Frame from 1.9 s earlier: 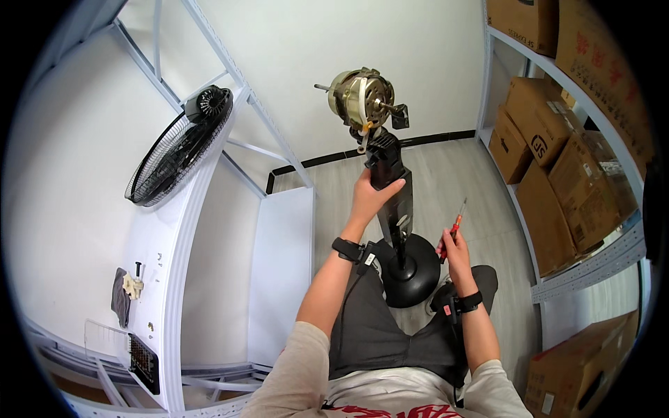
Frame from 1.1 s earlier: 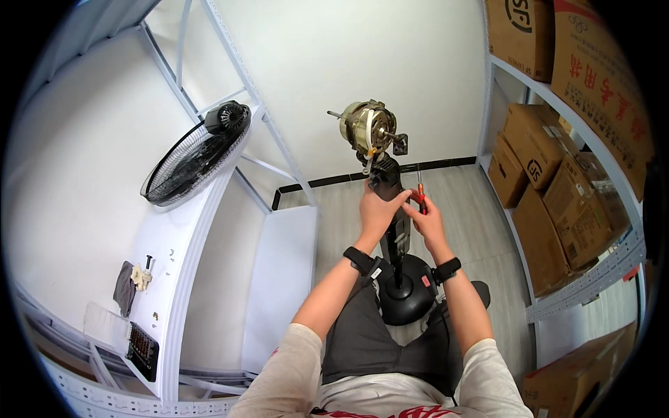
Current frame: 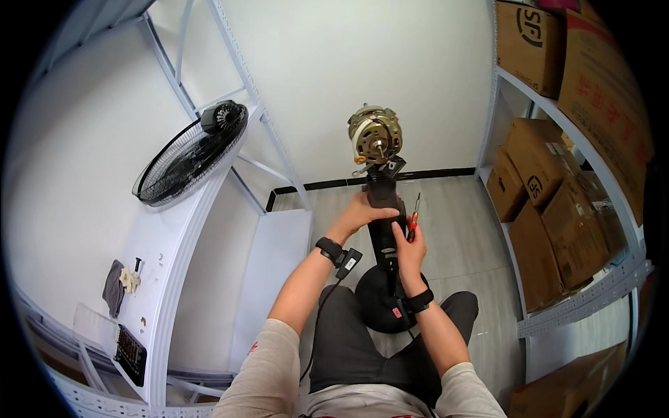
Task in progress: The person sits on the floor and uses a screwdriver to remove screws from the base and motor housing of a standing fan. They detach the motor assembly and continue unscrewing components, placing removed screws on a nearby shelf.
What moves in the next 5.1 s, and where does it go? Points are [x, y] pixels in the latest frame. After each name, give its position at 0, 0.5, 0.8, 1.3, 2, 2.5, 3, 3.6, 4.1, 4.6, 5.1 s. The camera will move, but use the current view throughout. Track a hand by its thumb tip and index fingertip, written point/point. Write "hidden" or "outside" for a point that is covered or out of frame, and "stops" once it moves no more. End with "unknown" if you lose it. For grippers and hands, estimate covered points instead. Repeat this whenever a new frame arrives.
red and black screwdriver: [413, 223] [432, 214] [372, 220] [232, 227] [252, 235] [357, 212] [421, 219] [428, 202] [440, 194] [450, 199] [432, 175]
cream plastic gearbox with black knob: [130, 279] [130, 279] [130, 279] [130, 279] [124, 258] [300, 205] [396, 215] [398, 202] [416, 186] [425, 191] [402, 164]
small black wired capacitor: [394, 165] [394, 165] [394, 165] [394, 165] [394, 165] [394, 165] [394, 165] [394, 165] [408, 155] [403, 103] [347, 84]
left hand: [396, 213]/[395, 197] [407, 207]/[394, 189] [342, 206]/[335, 191] [152, 251]/[140, 252] [125, 255]/[119, 249] [301, 214]/[297, 177] [385, 219]/[389, 200] [367, 138]/[356, 110] [383, 158]/[411, 143] [401, 122]/[400, 96] [330, 86]/[355, 84]
right hand: [396, 222]/[406, 216] [415, 215]/[425, 205] [362, 218]/[359, 211] [224, 237]/[227, 238] [245, 244]/[247, 247] [331, 221]/[334, 201] [387, 232]/[409, 203] [409, 207]/[405, 192] [427, 191]/[420, 180] [442, 195]/[427, 182] [387, 180]/[418, 157]

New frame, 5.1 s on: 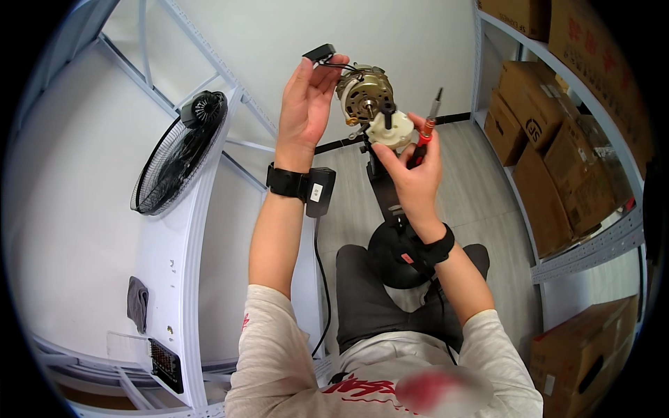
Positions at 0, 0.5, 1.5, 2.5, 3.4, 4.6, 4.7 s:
red and black screwdriver: [425, 135] [413, 114] [414, 106] [448, 103] [426, 124] [411, 130] [411, 130]
cream plastic gearbox with black knob: [391, 129] [384, 113] [384, 106] [384, 106] [384, 106] [364, 111] [364, 111]
small black wired capacitor: [319, 53] [342, 64] [372, 59] [418, 97] [396, 116] stops
left hand: [300, 59]/[327, 52] [331, 68]/[349, 63] [362, 64]/[362, 52] [370, 113]/[361, 79] [395, 142]/[394, 131] [373, 132]/[377, 127] [373, 132]/[377, 127]
right hand: [378, 147]/[408, 117] [363, 120]/[409, 104] [372, 119]/[403, 98] [421, 110]/[424, 95] [405, 128]/[400, 120] [385, 136]/[388, 132] [385, 137]/[388, 133]

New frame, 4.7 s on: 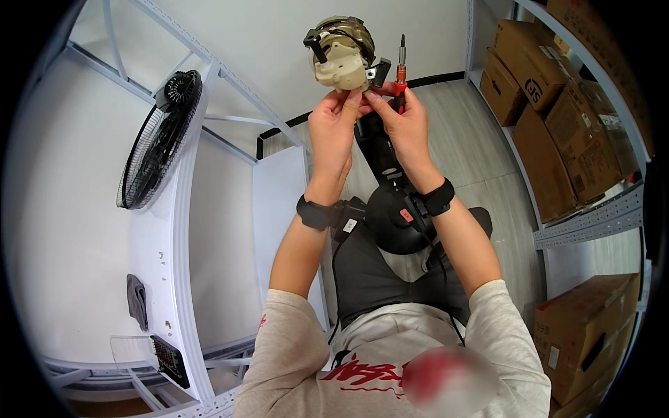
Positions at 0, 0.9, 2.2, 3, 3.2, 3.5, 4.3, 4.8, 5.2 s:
red and black screwdriver: [400, 86] [401, 127] [219, 254] [230, 254] [232, 256] [248, 226] [377, 162] [404, 166] [402, 162]
small silver screw: hidden hidden [172, 333] [196, 282] [205, 266] [221, 238] [338, 129] [363, 127] [368, 127]
left hand: [356, 90]/[361, 85] [342, 112]/[345, 100] [198, 275]/[192, 271] [176, 333]/[170, 331] [172, 328]/[167, 327] [222, 242]/[216, 240] [329, 128]/[338, 120] [355, 128]/[366, 124] [360, 121]/[369, 120]
right hand: [371, 95]/[374, 91] [377, 134]/[375, 127] [226, 260]/[216, 252] [237, 260]/[227, 252] [238, 261]/[229, 252] [256, 239]/[248, 226] [381, 174]/[382, 158] [407, 177]/[409, 161] [404, 172]/[408, 155]

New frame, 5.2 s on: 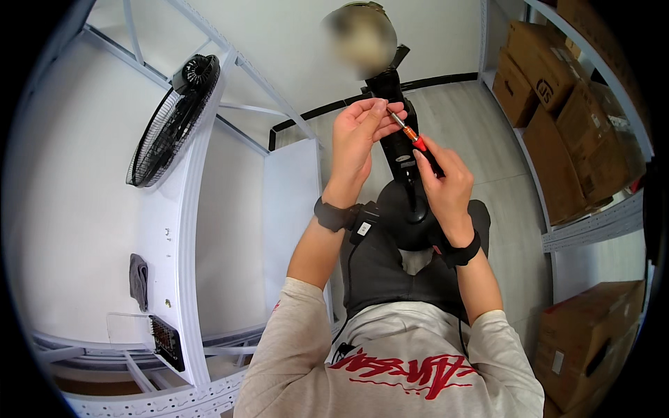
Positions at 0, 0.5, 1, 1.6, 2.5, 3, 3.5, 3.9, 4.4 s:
red and black screwdriver: [418, 143] [401, 135] [412, 141] [410, 123] [395, 115] [398, 113] [403, 111] [407, 108] [399, 111]
small silver screw: [386, 108] [368, 106] [380, 108] [386, 82] [384, 74] [392, 71] hidden hidden hidden
left hand: [378, 100]/[387, 101] [359, 95]/[370, 96] [370, 98]/[380, 101] [383, 82]/[388, 82] [382, 76]/[383, 73] [389, 75]/[385, 70] [388, 73]/[386, 62] [382, 63]/[388, 59] [378, 64]/[386, 61]
right hand: [420, 154]/[424, 136] [403, 144]/[406, 126] [414, 152]/[418, 134] [409, 133]/[414, 120] [393, 125]/[392, 113] [394, 123]/[396, 110] [399, 121]/[402, 107] [406, 117]/[408, 110] [399, 119]/[400, 111]

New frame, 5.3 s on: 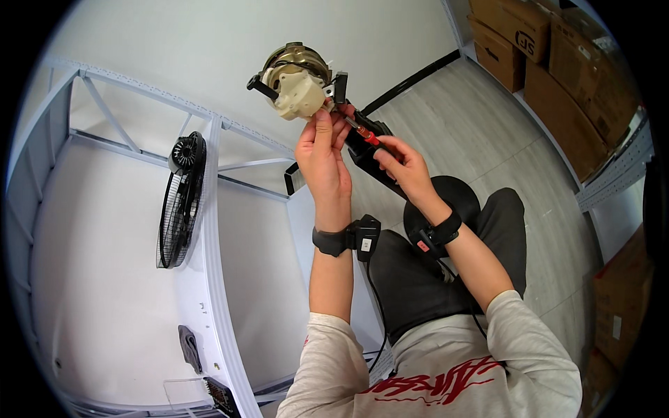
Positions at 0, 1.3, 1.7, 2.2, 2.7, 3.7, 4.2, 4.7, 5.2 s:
right hand: [378, 151]/[375, 144] [384, 151]/[373, 151] [380, 154]/[373, 154] [384, 147]/[374, 149] [380, 151]/[373, 158] stops

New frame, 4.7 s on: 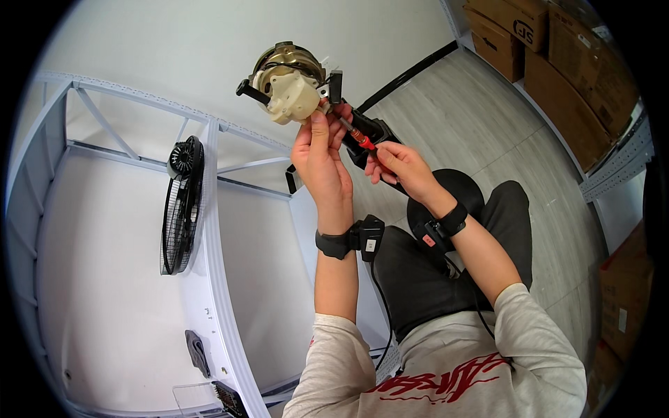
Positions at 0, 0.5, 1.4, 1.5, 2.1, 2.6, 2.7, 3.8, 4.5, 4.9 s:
red and black screwdriver: [366, 143] [366, 141] [367, 141] [370, 143] [319, 214] [242, 297] [231, 326] [229, 355] [223, 340] [228, 328]
cream plastic gearbox with black knob: [292, 98] [291, 100] [289, 102] [291, 102] [251, 145] stops
small brass screw: hidden hidden hidden hidden hidden hidden hidden [224, 372] [224, 365] [226, 356]
left hand: [313, 112]/[326, 101] [312, 112]/[325, 102] [313, 116]/[323, 103] [315, 117]/[323, 104] [264, 217]/[265, 201] [247, 321]/[242, 327] [264, 328]/[263, 336] [264, 343]/[262, 349] [247, 357]/[245, 338] [234, 360]/[234, 339]
right hand: [379, 149]/[370, 157] [378, 148]/[371, 154] [378, 147]/[371, 149] [379, 151]/[374, 150] [330, 225]/[325, 208] [244, 283]/[241, 281] [233, 315]/[228, 312] [230, 347]/[226, 344] [215, 327]/[218, 324] [221, 313]/[223, 312]

